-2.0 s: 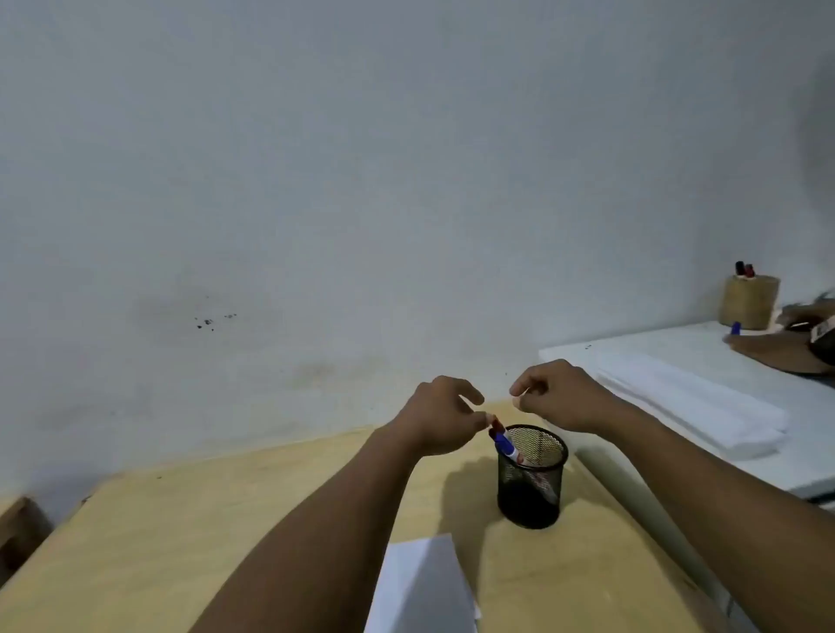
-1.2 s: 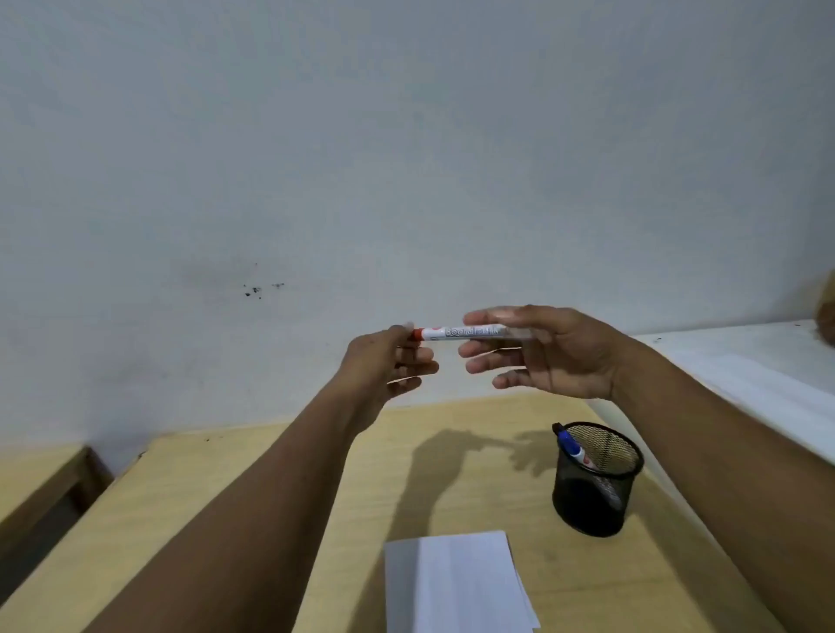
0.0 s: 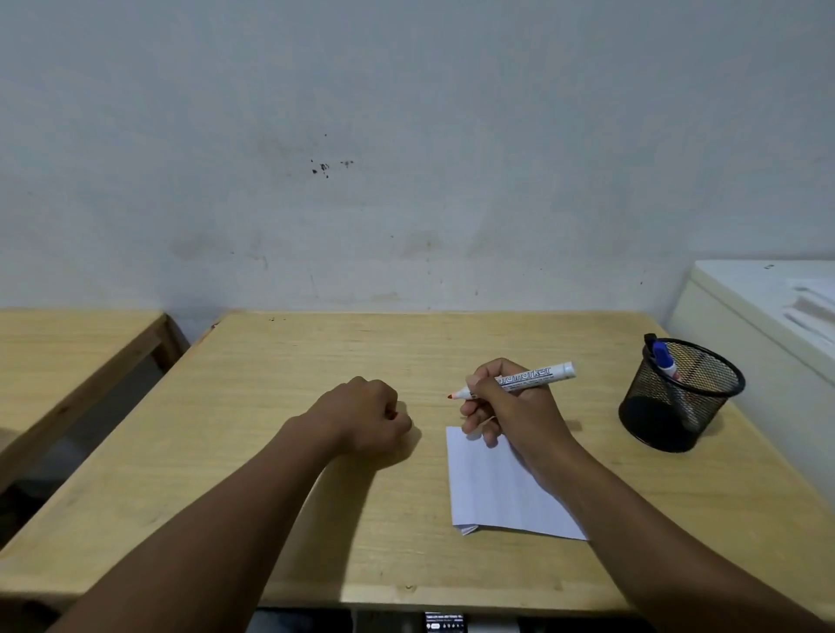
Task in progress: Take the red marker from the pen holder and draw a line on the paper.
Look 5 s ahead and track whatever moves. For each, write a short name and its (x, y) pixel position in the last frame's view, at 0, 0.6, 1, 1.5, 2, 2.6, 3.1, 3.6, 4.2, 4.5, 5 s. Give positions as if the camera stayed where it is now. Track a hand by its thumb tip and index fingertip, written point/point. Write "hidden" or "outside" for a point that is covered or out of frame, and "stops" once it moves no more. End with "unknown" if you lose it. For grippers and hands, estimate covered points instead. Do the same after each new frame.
red marker: (514, 381) (514, 398) (505, 396) (498, 403) (498, 405) (493, 407) (526, 371) (586, 339) (619, 329) (628, 307) (678, 332)
red marker cap: hidden hidden hidden hidden hidden hidden (397, 417) (475, 337) (539, 317) (555, 297) (652, 282)
left hand: (404, 412)/(382, 424) (452, 437)/(427, 406) (457, 467)/(431, 414) (450, 480)/(431, 411) (451, 467)/(429, 410) (452, 468)/(429, 411) (426, 438)/(412, 407) (472, 330)/(469, 340) (533, 308)/(535, 321) (552, 289)/(555, 305) (667, 281)/(645, 291)
right hand: (471, 380)/(474, 388) (480, 391)/(478, 405) (467, 384)/(466, 403) (458, 392)/(459, 407) (455, 403)/(461, 414) (446, 417)/(460, 428) (478, 364)/(486, 375) (556, 333)/(546, 341) (587, 312)/(579, 320) (594, 287)/(585, 299) (744, 302)/(747, 323)

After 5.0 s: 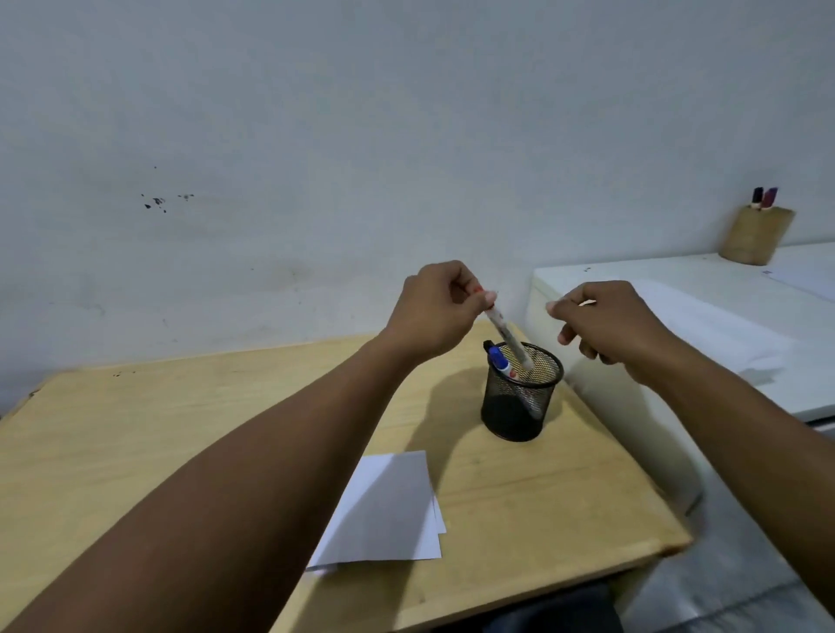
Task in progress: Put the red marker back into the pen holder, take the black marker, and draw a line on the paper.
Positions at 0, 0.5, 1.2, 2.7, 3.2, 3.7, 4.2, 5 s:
red marker: (506, 334) (507, 378) stops
black marker: (506, 376) (506, 377) (373, 330) (382, 428) (374, 435) (431, 341) (429, 363) (477, 318)
red marker cap: (479, 294) (493, 350) stops
black marker cap: (488, 346) (424, 336) (308, 317) (255, 480) (255, 480) (255, 480) (288, 416) (408, 323)
left hand: (491, 292)/(477, 301) (493, 338)/(484, 318) (306, 307)/(316, 318) (320, 500)/(275, 466) (321, 509)/(276, 468) (318, 428)/(298, 424) (306, 399)/(295, 412) (417, 302)/(410, 328)
right hand: (551, 303)/(558, 319) (529, 310)/(530, 318) (362, 316)/(360, 318) (323, 438)/(338, 453) (318, 460)/(334, 469) (382, 335)/(381, 348) (386, 370)/(383, 377) (437, 314)/(434, 321)

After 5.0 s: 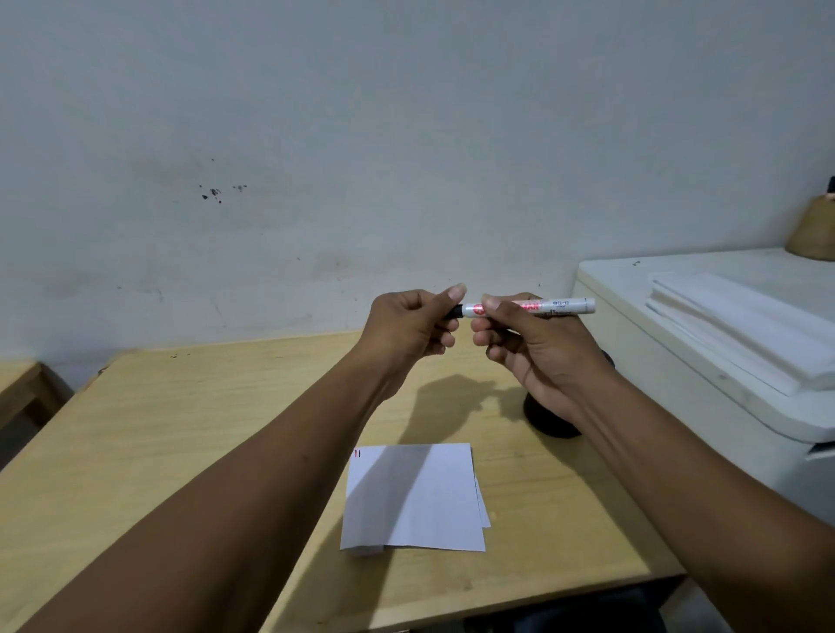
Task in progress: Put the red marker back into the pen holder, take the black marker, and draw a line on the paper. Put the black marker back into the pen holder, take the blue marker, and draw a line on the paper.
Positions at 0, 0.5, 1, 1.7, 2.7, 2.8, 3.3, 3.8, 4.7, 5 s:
black marker: (522, 308) (533, 311) (547, 342) (564, 384) stops
blue marker: (561, 375) (561, 375) (564, 375) (529, 310) (427, 357) (434, 381) (417, 417) (410, 421) (509, 292) (544, 287)
black marker cap: (455, 311) (488, 291) (521, 323) (561, 360) stops
blue marker cap: (546, 353) (546, 353) (550, 347) (499, 258) (307, 443) (317, 449) (319, 456) (319, 456) (398, 310) (470, 293)
left hand: (462, 291)/(454, 317) (491, 269)/(481, 291) (570, 366)/(553, 342) (515, 251)/(499, 267) (331, 444)/(294, 455) (338, 454)/(304, 455) (366, 489)/(319, 453) (367, 492)/(322, 452) (398, 309)/(396, 310) (467, 292)/(463, 296)
right hand: (484, 303)/(480, 310) (577, 288)/(578, 303) (578, 307)/(582, 317) (515, 269)/(515, 284) (397, 360)/(381, 360) (384, 389)/(387, 388) (368, 428)/(377, 438) (363, 444)/(378, 449) (487, 287)/(481, 294) (522, 282)/(515, 289)

